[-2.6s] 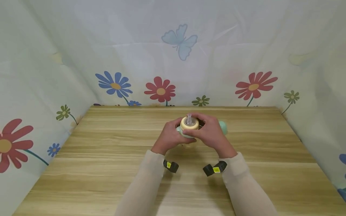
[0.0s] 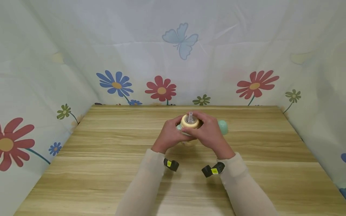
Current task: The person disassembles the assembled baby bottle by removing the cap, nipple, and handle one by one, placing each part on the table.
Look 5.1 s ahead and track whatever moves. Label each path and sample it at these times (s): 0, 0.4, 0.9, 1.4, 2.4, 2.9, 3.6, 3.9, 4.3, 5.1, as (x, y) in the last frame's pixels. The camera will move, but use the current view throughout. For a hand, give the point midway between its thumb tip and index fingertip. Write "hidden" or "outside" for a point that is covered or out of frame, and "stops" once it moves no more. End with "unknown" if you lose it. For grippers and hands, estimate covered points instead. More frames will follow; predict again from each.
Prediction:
left hand: (191, 126) (191, 125) (188, 122) (188, 122) (189, 124) (187, 122) stops

